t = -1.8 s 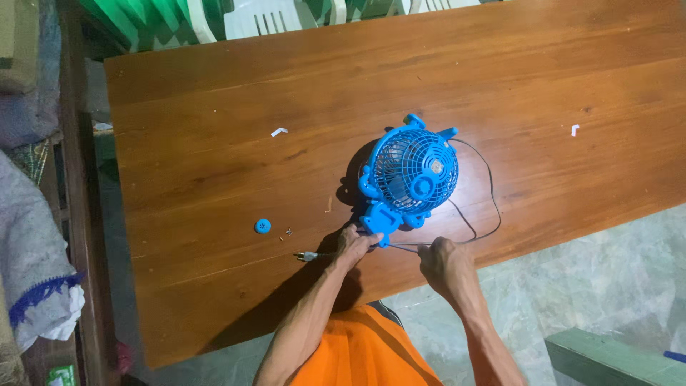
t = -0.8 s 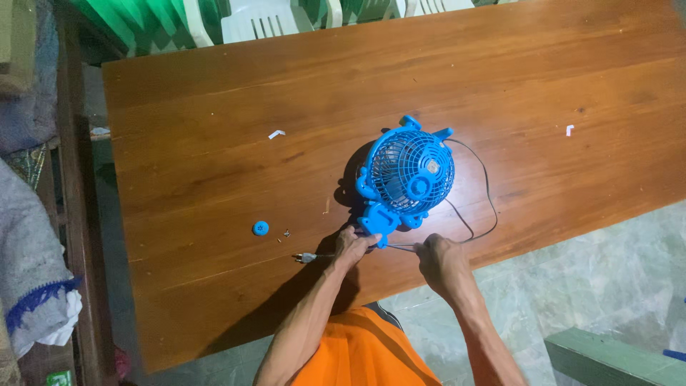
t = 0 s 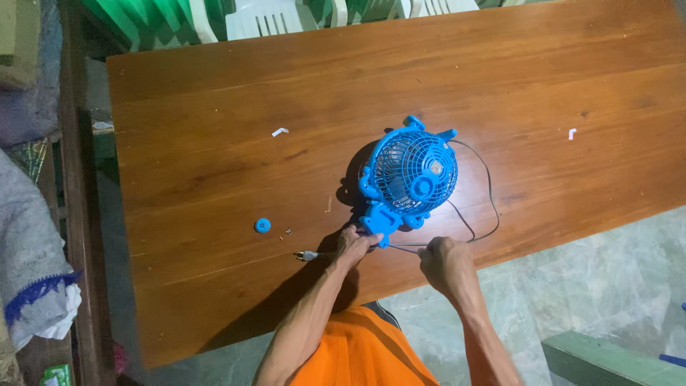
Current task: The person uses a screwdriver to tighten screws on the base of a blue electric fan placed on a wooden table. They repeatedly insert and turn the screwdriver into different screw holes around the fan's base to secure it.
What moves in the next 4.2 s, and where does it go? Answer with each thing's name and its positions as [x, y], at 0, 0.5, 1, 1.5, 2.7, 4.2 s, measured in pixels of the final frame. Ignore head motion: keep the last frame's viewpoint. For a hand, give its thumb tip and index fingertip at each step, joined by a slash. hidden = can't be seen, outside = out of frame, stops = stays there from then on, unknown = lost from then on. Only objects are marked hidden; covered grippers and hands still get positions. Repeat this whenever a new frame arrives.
long screwdriver: [418, 252] [417, 251] [407, 236] [393, 240] [403, 243] [410, 238]
small screw: [281, 237] hidden hidden hidden [350, 202] [353, 214]
left hand: [381, 237]/[368, 230] [373, 238]/[367, 228] [288, 238]/[282, 235] [287, 239]/[285, 238] [340, 204]/[344, 205] [347, 210]/[350, 216]
right hand: [421, 248]/[429, 253] [422, 250]/[430, 252] [431, 241]/[425, 245] [414, 244]/[409, 247] [425, 256]/[417, 251] [434, 254]/[433, 245]

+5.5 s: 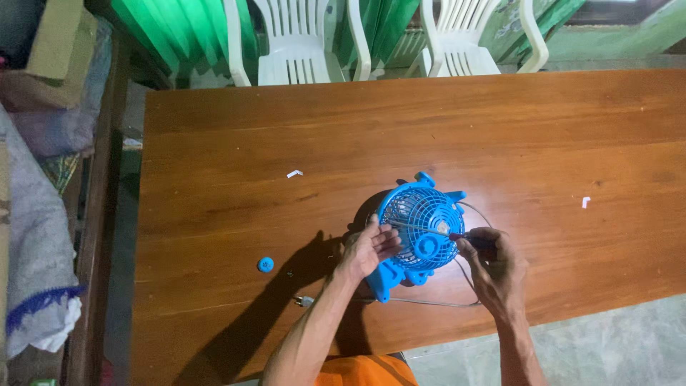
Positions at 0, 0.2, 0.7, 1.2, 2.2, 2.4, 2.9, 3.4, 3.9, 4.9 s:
blue electric fan: [419, 229] [419, 228] [429, 225] [433, 226] [430, 225] stops
long screwdriver: [437, 233] [439, 220] [431, 202] [427, 199] [422, 198] [425, 203] [425, 204] [425, 207] [425, 217] [430, 219]
left hand: [373, 218]/[387, 229] [366, 221]/[363, 220] [395, 271]/[381, 247] [394, 275]/[382, 255] [392, 242]/[383, 233] [391, 231]/[384, 226] [391, 237]/[387, 231] [393, 242]/[393, 238] [399, 254]/[395, 249] [399, 255]/[395, 252]
right hand: [462, 242]/[470, 234] [459, 228]/[467, 219] [445, 206]/[453, 193] [442, 202]/[450, 191] [429, 195]/[442, 186] [432, 200]/[458, 211] [430, 198]/[444, 198] [427, 205]/[447, 192] [428, 211]/[455, 220] [430, 212]/[447, 205]

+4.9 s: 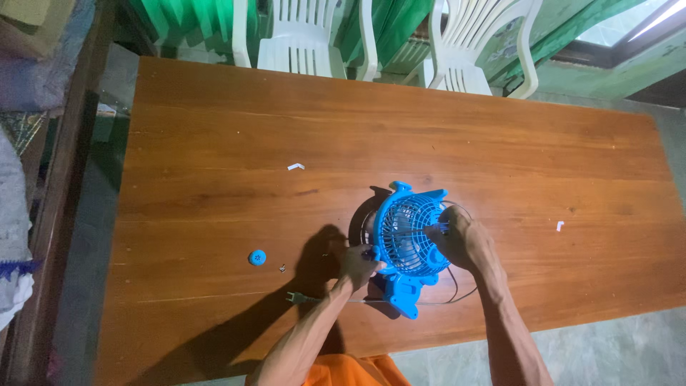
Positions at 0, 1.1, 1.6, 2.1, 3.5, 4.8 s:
blue electric fan: [412, 240] [412, 240] [411, 240] [408, 241] [406, 241] [433, 228]
long screwdriver: [424, 232] [425, 232] [422, 231] [420, 233] [459, 231] [477, 198]
left hand: [383, 262]/[379, 258] [381, 263]/[379, 254] [382, 263]/[379, 254] [380, 264]/[378, 253] [374, 267]/[368, 254] [392, 229]/[360, 214]
right hand: [427, 225]/[443, 220] [427, 231]/[443, 232] [426, 230]/[448, 241] [422, 225]/[432, 236] [479, 241]/[473, 241] [473, 212]/[467, 214]

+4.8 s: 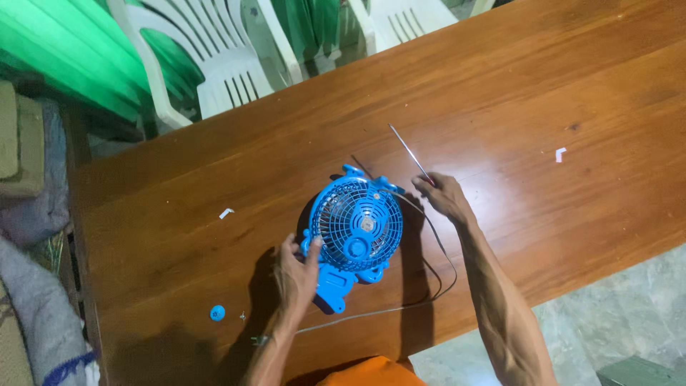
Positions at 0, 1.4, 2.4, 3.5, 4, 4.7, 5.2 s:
blue electric fan: [354, 228] [353, 211] [348, 213] [350, 223] stops
long screwdriver: [418, 163] [416, 231] [410, 243] [376, 271] [293, 319] [296, 327] [298, 329]
left hand: [319, 244]/[291, 237] [340, 191]/[322, 178] [346, 192]/[338, 175] [188, 320]/[186, 314] [226, 327]/[222, 324] [238, 323]/[239, 317] [248, 307]/[251, 302]
right hand: [415, 181]/[417, 182] [406, 246]/[395, 248] [398, 257]/[389, 255] [367, 288]/[373, 281] [294, 339]/[307, 331] [298, 346]/[310, 338] [310, 346]/[311, 332]

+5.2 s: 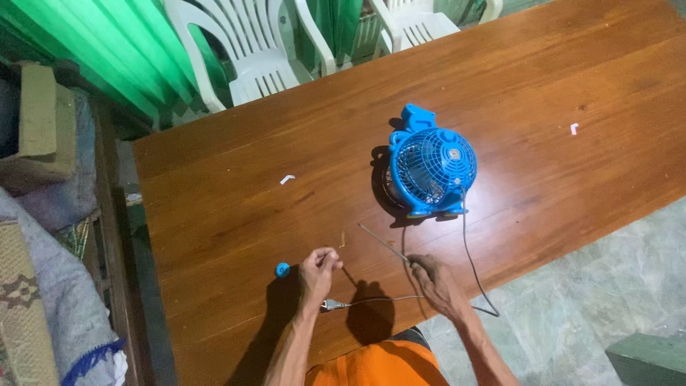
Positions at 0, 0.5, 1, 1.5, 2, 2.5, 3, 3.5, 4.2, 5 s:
blue electric fan: [432, 166] [432, 166] [432, 166] [432, 166] [432, 166] [432, 166] [432, 166] [432, 166] [419, 175] [417, 172]
long screwdriver: [398, 253] [457, 224] [466, 211] [469, 205] [474, 204] [474, 200] [469, 200] [462, 191] [451, 179] [435, 176]
small screw: [336, 257] [378, 226] [404, 219] [411, 216] [415, 216] [412, 220] [409, 219] [403, 214] hidden hidden
left hand: [332, 254]/[332, 251] [371, 227]/[377, 227] [394, 219]/[401, 219] [402, 216]/[408, 216] [407, 215]/[411, 218] [406, 220]/[410, 223] [401, 219]/[406, 221] [395, 214]/[401, 215] [397, 215]/[382, 210] [400, 207]/[388, 203]
right hand: [413, 264]/[408, 257] [483, 230]/[479, 223] [492, 209]/[486, 206] [496, 202]/[489, 200] [499, 204]/[492, 197] [499, 200]/[491, 195] [491, 199]/[483, 194] [486, 187]/[480, 180] [464, 176]/[463, 167] [440, 174]/[442, 167]

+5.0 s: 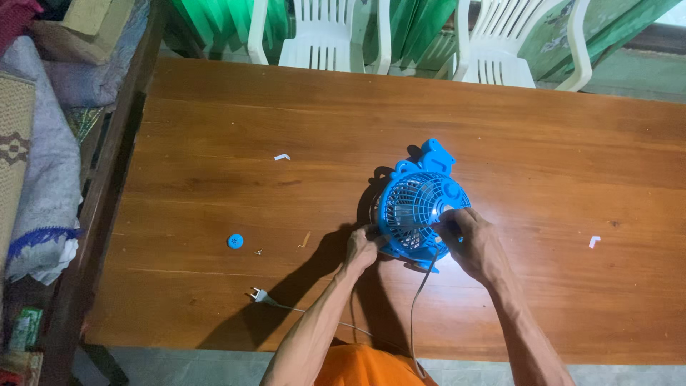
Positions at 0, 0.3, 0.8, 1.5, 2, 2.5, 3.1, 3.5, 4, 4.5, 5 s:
blue electric fan: [422, 211] [422, 210] [420, 212] [423, 213] [442, 214] [469, 215] [482, 227] stops
long screwdriver: [431, 225] [428, 221] [423, 222] [436, 221] [483, 222] [505, 246] [517, 263] stops
left hand: [389, 237]/[380, 227] [387, 237]/[378, 228] [385, 238]/[378, 228] [390, 252]/[385, 244] [411, 241]/[406, 235] [432, 242]/[421, 225] [454, 238]/[445, 216] [459, 240]/[455, 224] [457, 239]/[452, 221] stops
right hand: [436, 226]/[443, 220] [432, 220]/[439, 210] [429, 217]/[449, 227] [447, 220]/[459, 216] [507, 222]/[510, 223] [533, 250]/[526, 264] [538, 275]/[535, 270] [543, 276]/[532, 278] stops

